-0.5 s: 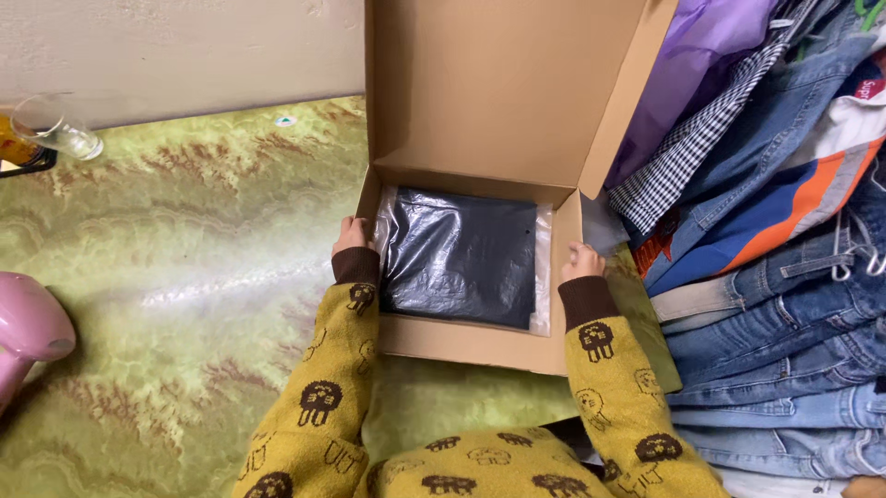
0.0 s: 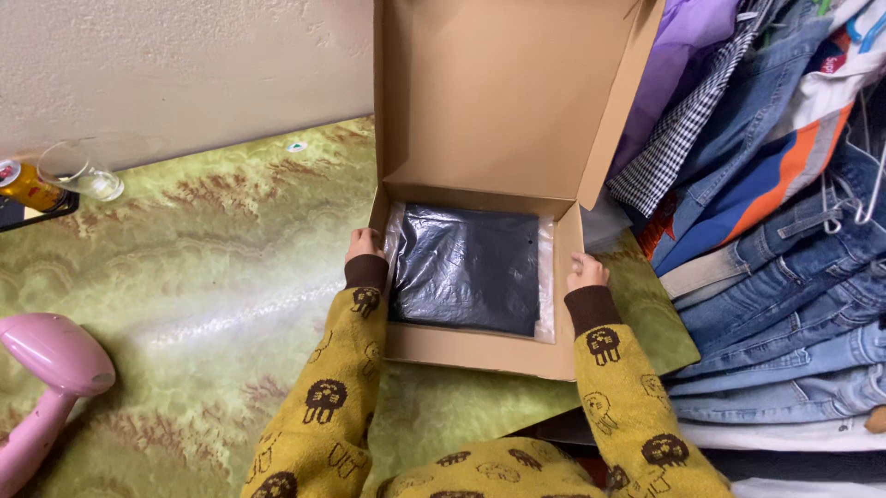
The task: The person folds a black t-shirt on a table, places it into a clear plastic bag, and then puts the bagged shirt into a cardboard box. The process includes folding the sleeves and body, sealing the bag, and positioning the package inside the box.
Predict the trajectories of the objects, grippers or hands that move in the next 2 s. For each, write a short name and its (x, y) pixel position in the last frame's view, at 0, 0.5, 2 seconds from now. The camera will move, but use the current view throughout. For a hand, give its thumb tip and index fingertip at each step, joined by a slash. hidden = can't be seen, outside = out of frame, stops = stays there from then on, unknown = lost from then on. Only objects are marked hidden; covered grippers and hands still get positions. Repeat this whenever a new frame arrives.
brown cardboard box with bagged black t-shirt: (482, 214) (490, 207) (311, 256)
left hand: (375, 252)/(377, 239) (392, 171)/(382, 150) (201, 278)/(192, 257)
right hand: (578, 277)/(572, 258) (581, 276)/(577, 259) (424, 260)/(421, 242)

